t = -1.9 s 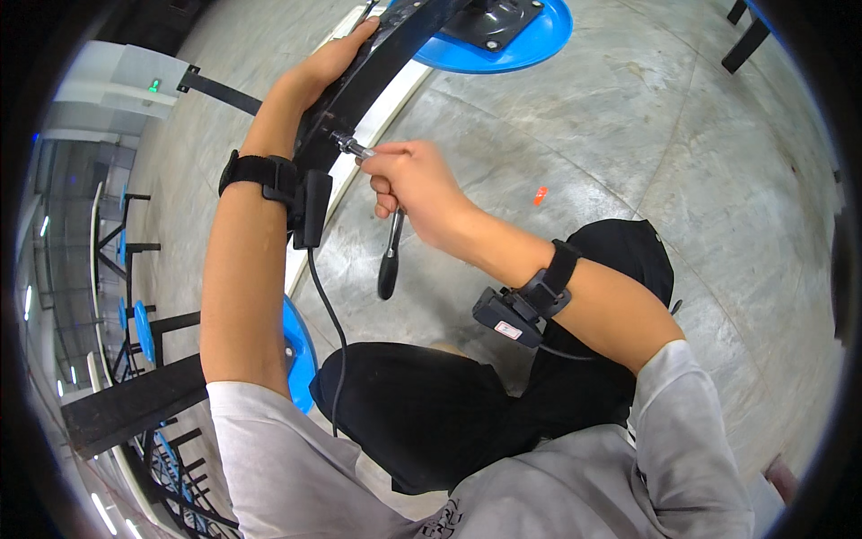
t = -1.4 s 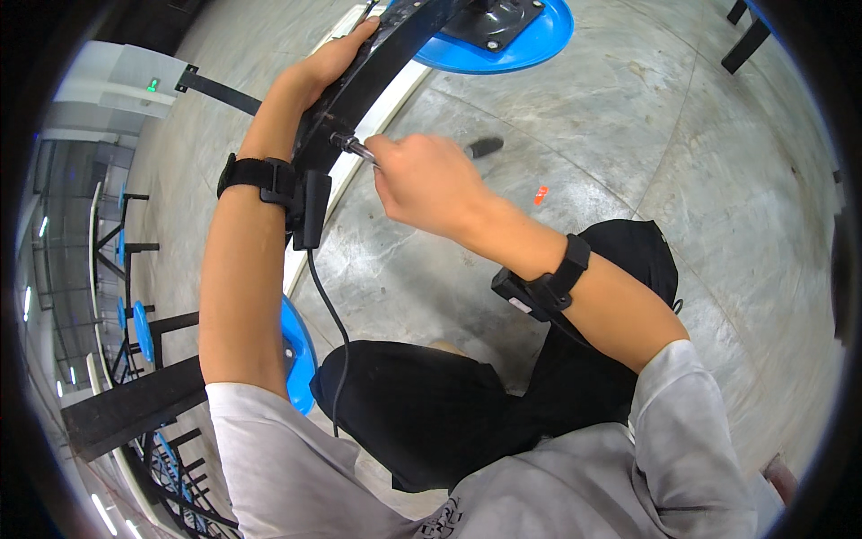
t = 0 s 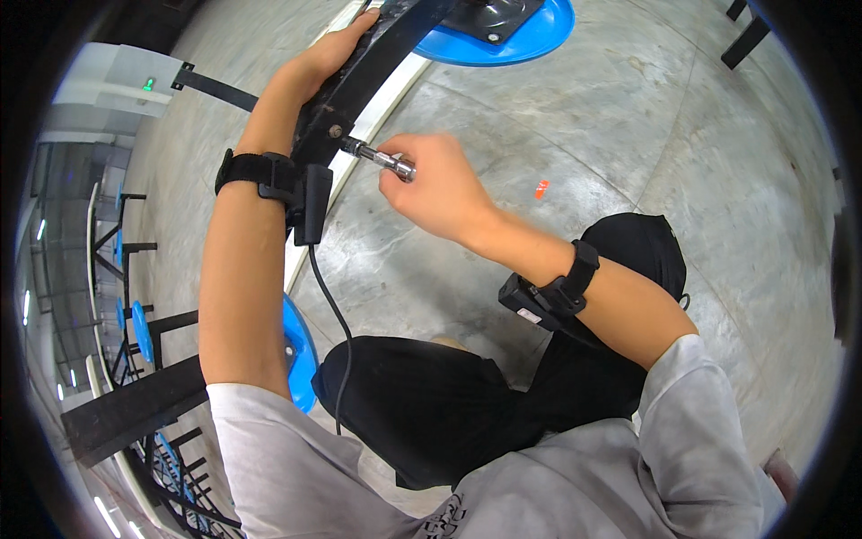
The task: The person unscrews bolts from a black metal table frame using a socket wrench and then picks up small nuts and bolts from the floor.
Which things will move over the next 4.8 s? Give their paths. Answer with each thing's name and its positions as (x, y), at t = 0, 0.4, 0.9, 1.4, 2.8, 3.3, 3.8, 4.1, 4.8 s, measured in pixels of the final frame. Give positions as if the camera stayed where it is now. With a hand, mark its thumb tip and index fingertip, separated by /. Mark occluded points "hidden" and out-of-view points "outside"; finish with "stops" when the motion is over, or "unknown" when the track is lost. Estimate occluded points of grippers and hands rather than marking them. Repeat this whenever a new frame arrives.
ratchet socket wrench with black grip: (404, 168) (399, 223) (389, 216) (417, 187) (412, 214) (389, 218) (428, 197) (395, 224) (402, 161)
right hand: (391, 177)/(391, 161) (376, 162)/(375, 169) (368, 154)/(364, 155) (384, 165)/(381, 152) (384, 158)/(381, 165) (376, 143)/(365, 151) (398, 170)/(392, 164) (369, 164)/(374, 171) (386, 164)/(379, 145)

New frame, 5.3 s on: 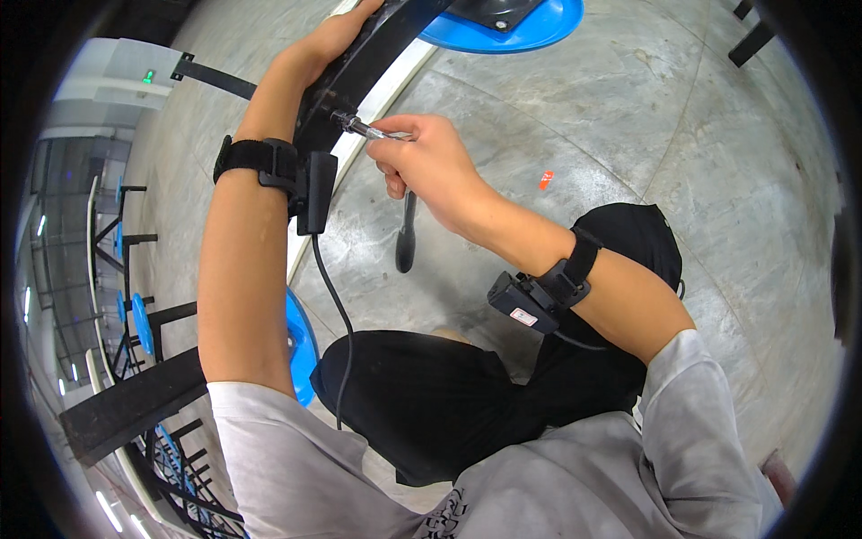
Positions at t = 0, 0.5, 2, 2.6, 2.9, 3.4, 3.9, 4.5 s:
ratchet socket wrench with black grip: (409, 193) (407, 182) (437, 134) (416, 199) (438, 192) (536, 233) (575, 215) (546, 213)
silver combination spanner: hidden hidden hidden hidden outside (523, 205) (518, 250) (519, 257)
left hand: (381, 2)/(379, 41) outside/(381, 33) (387, 2)/(386, 38) (383, 1)/(381, 40) outside/(348, 21) (527, 226)/(490, 214) (496, 263)/(499, 259) (292, 204)/(252, 168)
right hand: (376, 152)/(369, 146) (374, 146)/(375, 140) (410, 154)/(399, 128) (384, 165)/(381, 153) (408, 196)/(405, 181) (543, 268)/(535, 244) (564, 246)/(546, 214) (500, 217)/(492, 199)

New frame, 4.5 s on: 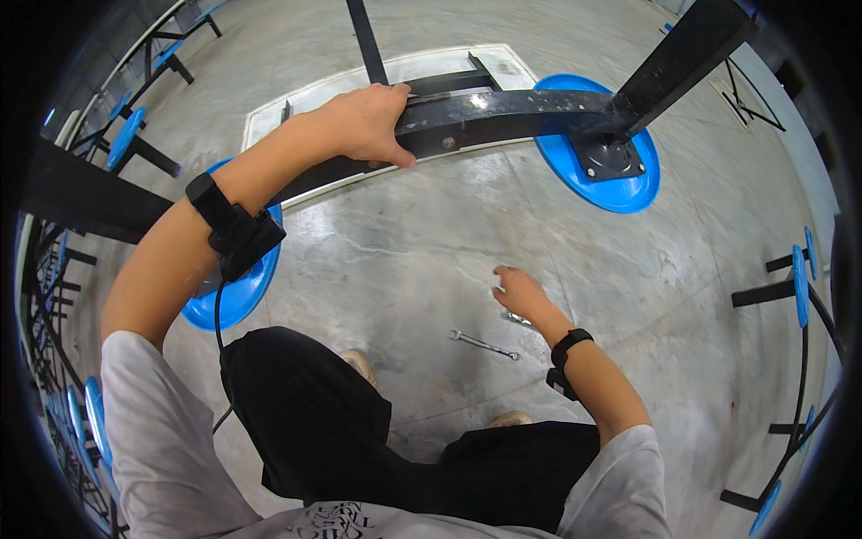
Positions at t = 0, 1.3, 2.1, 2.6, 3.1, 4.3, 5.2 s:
small steel nut: (448, 143) (450, 141) (456, 131) stops
left hand: (405, 158)/(396, 106) (406, 141)/(416, 103) (448, 128)/(454, 94) (446, 127)/(454, 92) (455, 132)/(459, 101) stops
right hand: (498, 292)/(500, 275) (436, 132)/(439, 148) (484, 117)/(467, 134) (485, 111)/(462, 125) (476, 131)/(486, 139) (495, 118)/(478, 144) (487, 124)/(475, 141)

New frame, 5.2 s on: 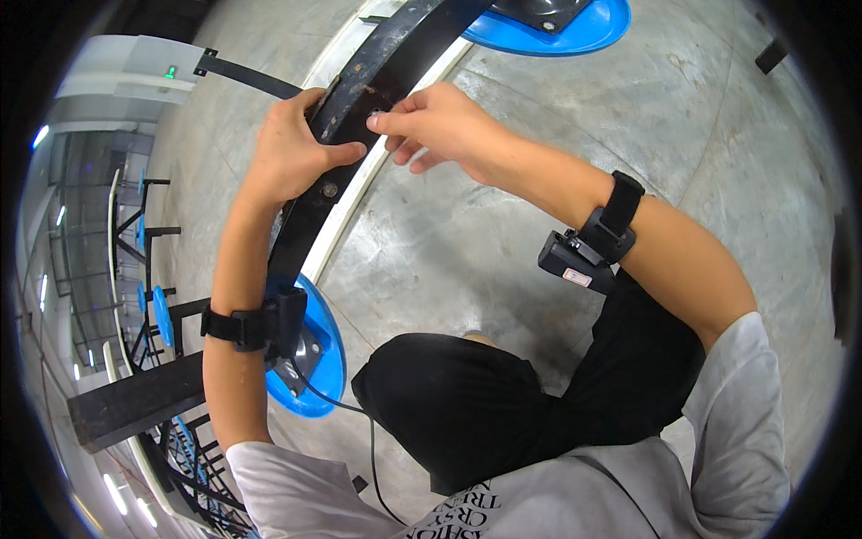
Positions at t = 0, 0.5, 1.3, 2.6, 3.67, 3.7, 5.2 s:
small steel nut: (376, 119) (380, 121) (380, 132) (440, 251) hidden hidden hidden
small steel nut: (330, 190) (330, 190) (330, 190) (330, 190) (338, 202) (339, 206) (333, 235)
left hand: (358, 150)/(339, 113) (360, 154)/(339, 112) (360, 157)/(338, 116) (333, 185)/(309, 141) (285, 210)/(267, 164) (285, 213)/(268, 168) (306, 263)/(289, 227)
right hand: (377, 112)/(388, 135) (383, 114)/(389, 139) (373, 119)/(380, 140) (449, 259)/(443, 249) (310, 209)/(311, 214) (312, 212)/(314, 218) (309, 273)/(321, 279)

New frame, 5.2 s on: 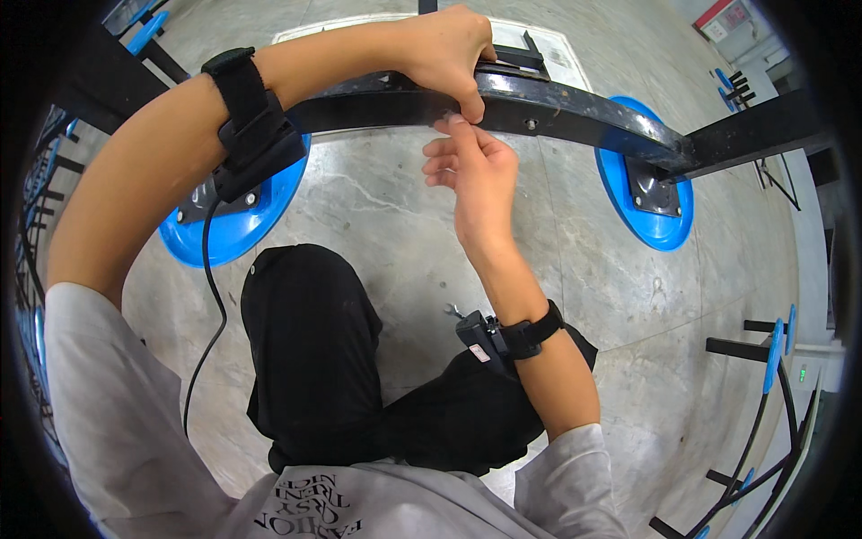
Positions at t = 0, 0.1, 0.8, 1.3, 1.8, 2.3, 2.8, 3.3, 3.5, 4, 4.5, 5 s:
small steel nut: (446, 119) (447, 118) (459, 99) (460, 96) (465, 97) (466, 97) (472, 99) (448, 227) (440, 281) (443, 279) stops
left hand: (473, 112)/(472, 76) (474, 108)/(487, 69) (477, 83)/(490, 48) (487, 83)/(497, 42) (490, 85)/(502, 42) (489, 88)/(502, 46) (496, 90)/(506, 45) (501, 101)/(506, 67) (493, 119)/(494, 78) (500, 95)/(511, 55) (532, 78)/(544, 48) (528, 84)/(534, 44)
right hand: (455, 118)/(434, 132) (458, 115)/(436, 131) (450, 89)/(450, 105) (450, 95)/(459, 105) (457, 93)/(464, 105) (455, 96)/(458, 106) (464, 97)/(467, 108) (438, 229)/(444, 229) (439, 287)/(443, 286) (458, 257)/(464, 253) (592, 125)/(602, 131) (559, 112)/(562, 114)

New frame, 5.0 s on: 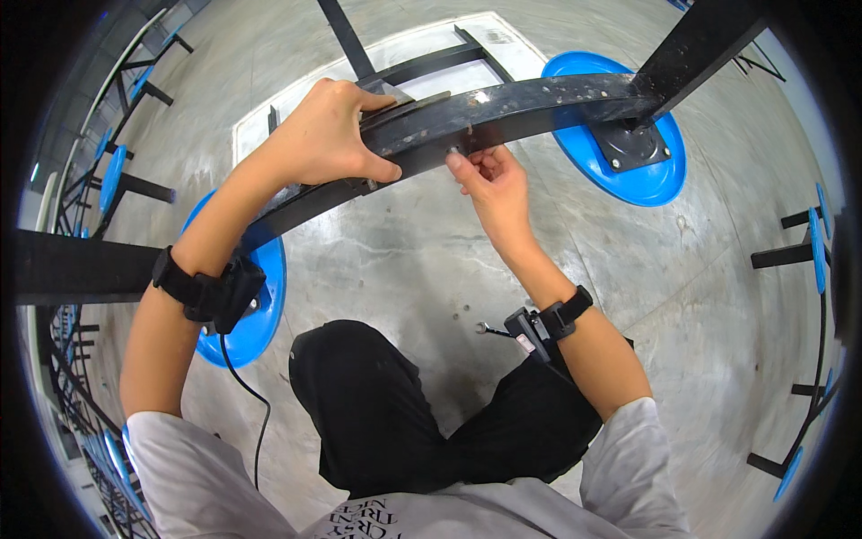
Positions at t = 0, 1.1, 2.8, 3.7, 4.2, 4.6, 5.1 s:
steel bolt: (455, 151) hidden (513, 302) hidden hidden hidden hidden
left hand: (385, 169)/(386, 107) (387, 178)/(387, 119) (388, 220)/(382, 172) (383, 154)/(384, 104) (387, 152)/(390, 99) (367, 155)/(371, 99) (323, 182)/(321, 132)
right hand: (446, 161)/(461, 152) (470, 104)/(434, 104) (511, 315)/(511, 314) (364, 192)/(372, 197) (368, 183)/(358, 176) (369, 133)/(328, 139) (342, 133)/(306, 137)

